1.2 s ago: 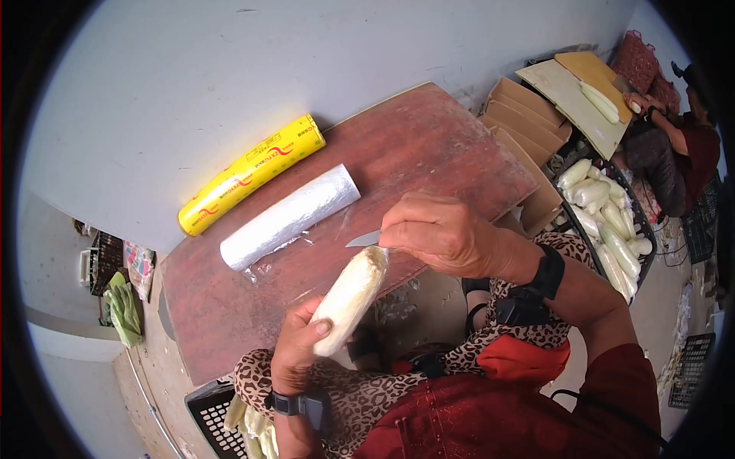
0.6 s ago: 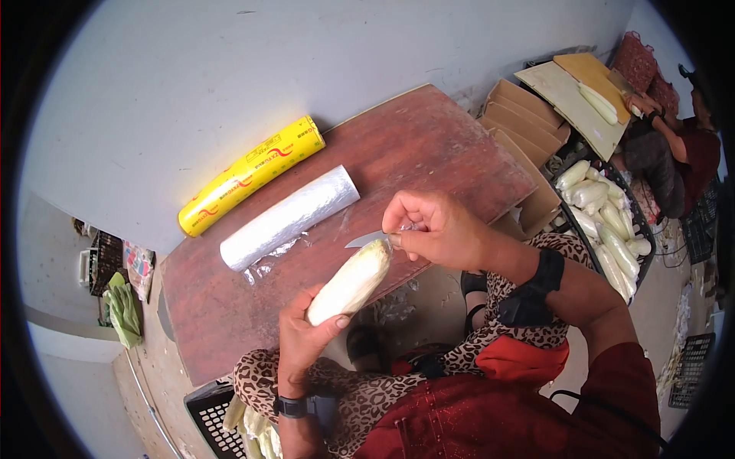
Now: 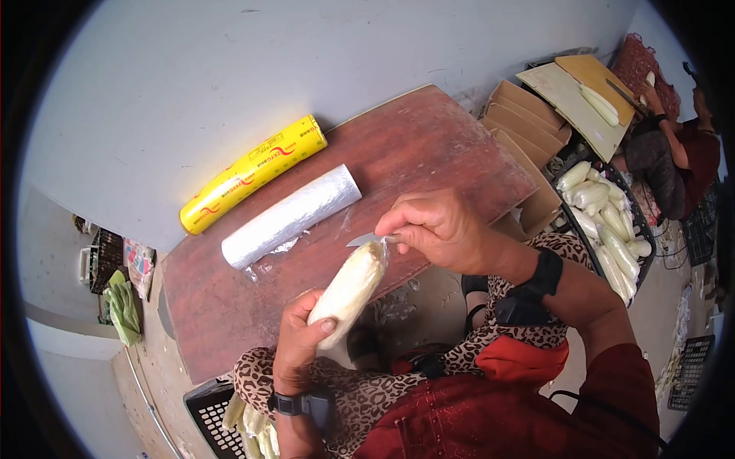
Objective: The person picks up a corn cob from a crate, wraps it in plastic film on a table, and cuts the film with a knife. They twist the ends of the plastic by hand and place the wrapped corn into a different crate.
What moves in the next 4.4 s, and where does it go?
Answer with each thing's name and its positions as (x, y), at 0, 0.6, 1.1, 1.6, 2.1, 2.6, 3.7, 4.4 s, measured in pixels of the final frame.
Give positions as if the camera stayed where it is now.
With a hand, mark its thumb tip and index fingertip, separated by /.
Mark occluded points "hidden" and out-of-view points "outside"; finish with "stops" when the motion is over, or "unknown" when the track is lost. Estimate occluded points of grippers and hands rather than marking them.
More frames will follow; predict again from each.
plastic-wrapped corn cob: (348, 295) (357, 289) (347, 298) (354, 297) (346, 292) (347, 289) (356, 295) (364, 293)
left hand: (332, 319)/(338, 296) (350, 320)/(342, 292) (326, 316)/(344, 300) (333, 316)/(347, 302) (323, 313)/(341, 299) (332, 311)/(340, 295) (344, 322)/(345, 296) (358, 316)/(356, 296)
right hand: (396, 236)/(382, 232) (394, 233)/(396, 225) (391, 256)/(376, 252) (395, 228)/(392, 227) (398, 228)/(388, 222) (396, 246)/(392, 243) (395, 257)/(393, 249) (394, 257)/(377, 244)

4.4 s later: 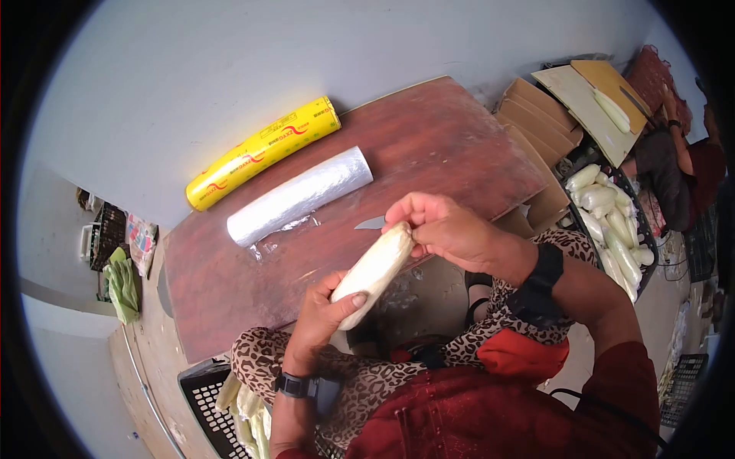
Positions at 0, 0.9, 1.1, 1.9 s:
plastic-wrapped corn cob: (373, 274) (353, 274) (358, 273) (201, 356)
left hand: (365, 298)/(364, 278) (332, 292)/(357, 277) (339, 286)/(363, 276) (197, 385)/(213, 351)
right hand: (406, 239)/(389, 225) (396, 258)/(370, 210) (393, 265)/(366, 213) (329, 279)/(293, 266)

